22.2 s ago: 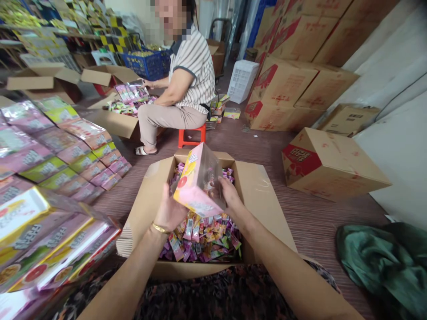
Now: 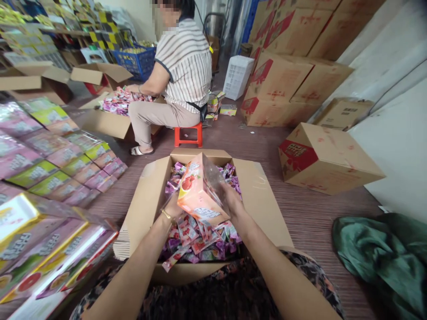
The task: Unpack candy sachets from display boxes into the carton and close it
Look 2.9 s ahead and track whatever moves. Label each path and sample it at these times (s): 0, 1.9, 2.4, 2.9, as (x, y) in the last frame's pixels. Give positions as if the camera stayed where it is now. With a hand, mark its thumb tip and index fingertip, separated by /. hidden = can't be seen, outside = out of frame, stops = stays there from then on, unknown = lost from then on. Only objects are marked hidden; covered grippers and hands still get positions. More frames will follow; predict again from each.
peach grapefruit display box: (202, 190) (219, 184) (214, 191) (164, 163)
left hand: (192, 190)/(191, 182) (187, 181)/(183, 172) (180, 181)/(179, 177) (126, 172)/(134, 168)
right hand: (221, 182)/(218, 183) (205, 185)/(210, 173) unknown

